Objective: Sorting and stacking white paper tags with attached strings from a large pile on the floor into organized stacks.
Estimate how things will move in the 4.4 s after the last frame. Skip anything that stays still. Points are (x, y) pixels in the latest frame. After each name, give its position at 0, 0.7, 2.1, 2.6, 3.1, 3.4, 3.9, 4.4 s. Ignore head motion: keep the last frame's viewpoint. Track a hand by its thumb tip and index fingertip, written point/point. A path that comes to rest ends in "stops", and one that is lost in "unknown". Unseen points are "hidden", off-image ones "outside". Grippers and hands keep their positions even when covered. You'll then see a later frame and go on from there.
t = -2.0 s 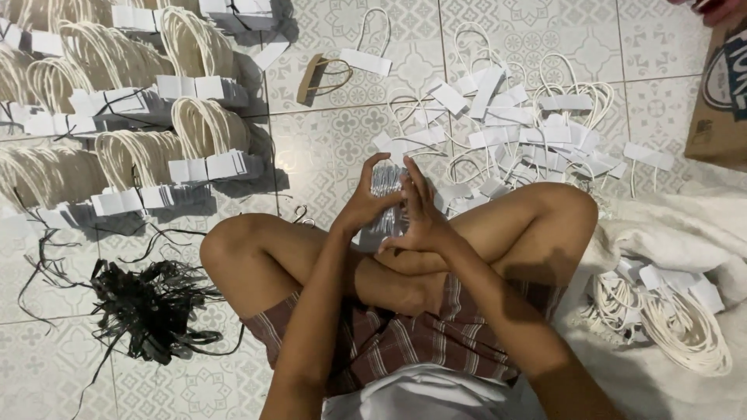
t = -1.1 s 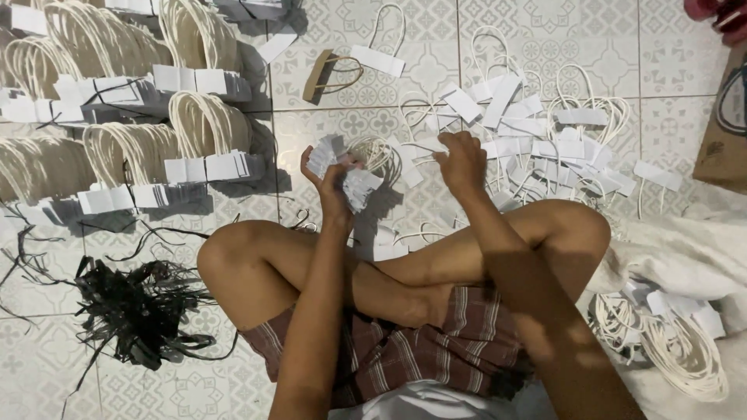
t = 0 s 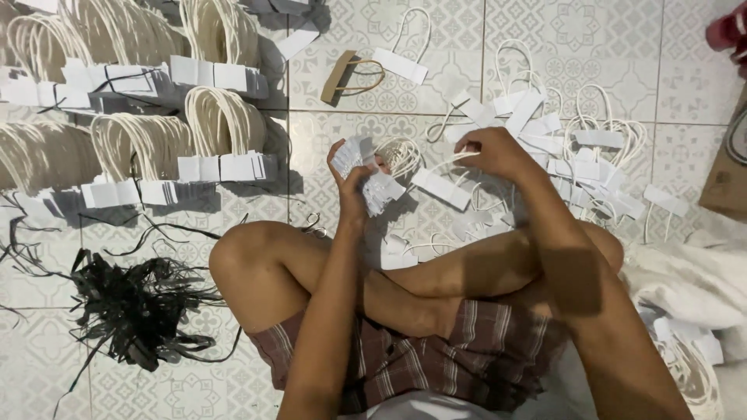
stack of white paper tags with strings: (376, 171) (404, 202) (404, 218) (407, 226) (414, 221) (413, 220) (415, 226) (408, 211)
white paper tag with string loop: (444, 187) (567, 143) (411, 184) (413, 197) (427, 219) (425, 220) (423, 236) hidden
left hand: (371, 168)/(341, 142) (399, 192)/(399, 177) (403, 197)/(392, 165) (407, 198)/(398, 163) (426, 224)/(413, 169) (422, 210)/(412, 167) (419, 218)/(420, 168) (404, 207)/(399, 157)
right hand: (460, 164)/(461, 154) (520, 188)/(522, 191) (436, 252)/(439, 231) (419, 269)/(420, 231) (418, 250)/(443, 216) (418, 245)/(432, 212) (428, 235)/(446, 206) (455, 213)/(465, 209)

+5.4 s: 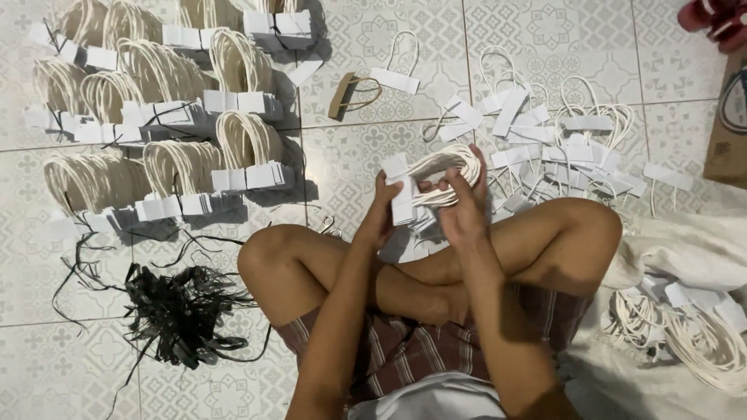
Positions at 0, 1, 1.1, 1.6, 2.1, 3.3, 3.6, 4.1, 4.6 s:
stack of white paper tags with strings: (427, 182) (446, 256) (449, 255) (468, 330) (458, 326) (455, 307) (452, 302) (456, 234) (446, 230)
left hand: (397, 183)/(388, 170) (421, 283)/(405, 267) (431, 252)/(410, 256) (428, 370)/(427, 345) (460, 407)/(432, 365) (439, 367)/(431, 353) (442, 363)/(430, 343) (404, 196)/(410, 171) (429, 256)/(419, 198)
right hand: (449, 169)/(475, 147) (418, 307)/(412, 281) (415, 308)/(406, 284) (485, 378)/(457, 319) (477, 398)/(466, 351) (471, 378)/(491, 361) (472, 370)/(485, 350) (498, 190)/(502, 227) (513, 205)/(511, 240)

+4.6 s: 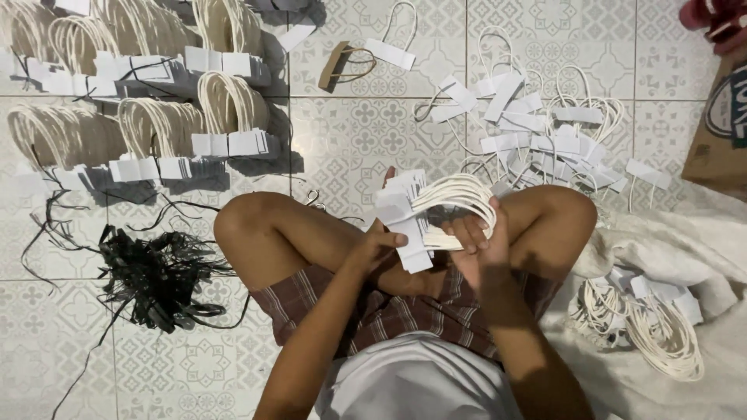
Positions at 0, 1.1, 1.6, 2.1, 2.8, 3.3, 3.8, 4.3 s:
stack of white paper tags with strings: (430, 217) (395, 207) (375, 181) (370, 163) (373, 166) (382, 189) (390, 208) (390, 215)
white paper tag with string loop: (390, 51) (390, 51) (390, 51) (390, 51) (415, 165) (419, 188) (410, 229) hidden
left hand: (409, 242)/(405, 183) (419, 214)/(389, 165) (397, 176)/(380, 141) (369, 155)/(345, 141) (371, 158)/(351, 139) (402, 198)/(370, 148) (414, 217)/(382, 160) (421, 228)/(382, 156)
right hand: (499, 196)/(494, 232) (389, 255)/(401, 174) (375, 231)/(373, 138) (394, 100)/(399, 73) (418, 176)/(427, 160) (423, 195)/(431, 173) (411, 221)/(411, 206) (392, 254)/(402, 215)

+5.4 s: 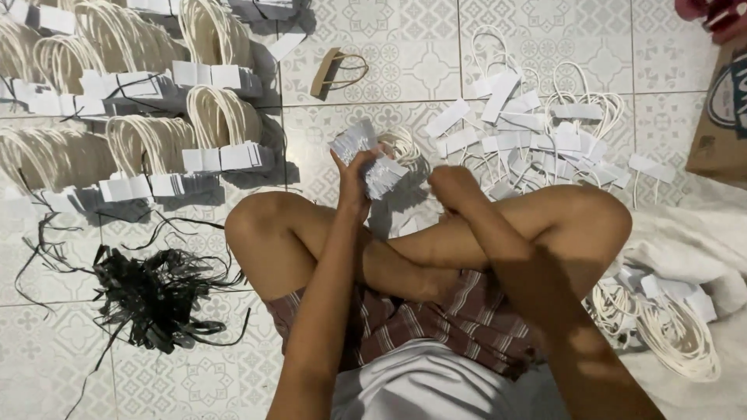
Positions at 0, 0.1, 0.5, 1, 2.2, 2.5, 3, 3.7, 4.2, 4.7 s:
stack of white paper tags with strings: (376, 156) (376, 155) (328, 145) (327, 145) (366, 151) (369, 155) (377, 154) (394, 177) (397, 182) (395, 176)
white paper tag with string loop: hidden (422, 180) (411, 144) (398, 126) (404, 142) (435, 128) (398, 162) (402, 161) (405, 168) (398, 160)
left hand: (377, 150)/(330, 146) (381, 149)/(332, 142) (318, 141)/(322, 134) (320, 138)/(324, 133) (372, 151)/(342, 132) (395, 144)/(347, 124) (399, 172)/(352, 114) (401, 173)/(387, 143) (404, 178)/(394, 151) (397, 171)/(386, 143)
right hand: (436, 196)/(441, 192) (438, 169)/(439, 165) (458, 144)/(453, 145) (443, 151)/(439, 151) (447, 151)/(443, 140) (452, 146)/(451, 139) (454, 171)/(446, 170) (433, 171)/(433, 163) (454, 147)/(454, 140) (449, 147)/(453, 143)

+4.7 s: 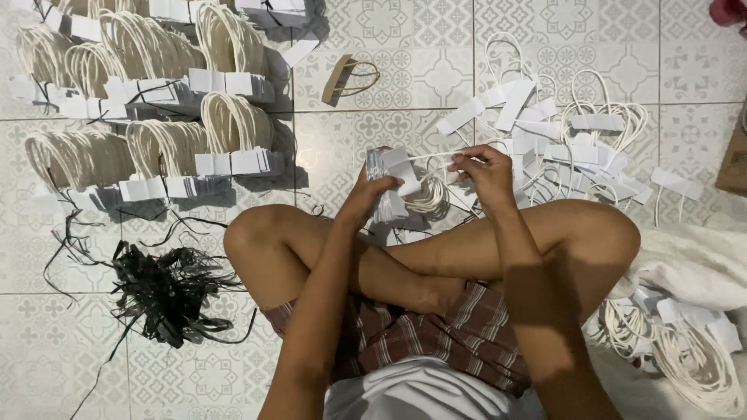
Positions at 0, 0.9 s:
right hand: (455, 158)/(460, 154) (438, 159)/(458, 126)

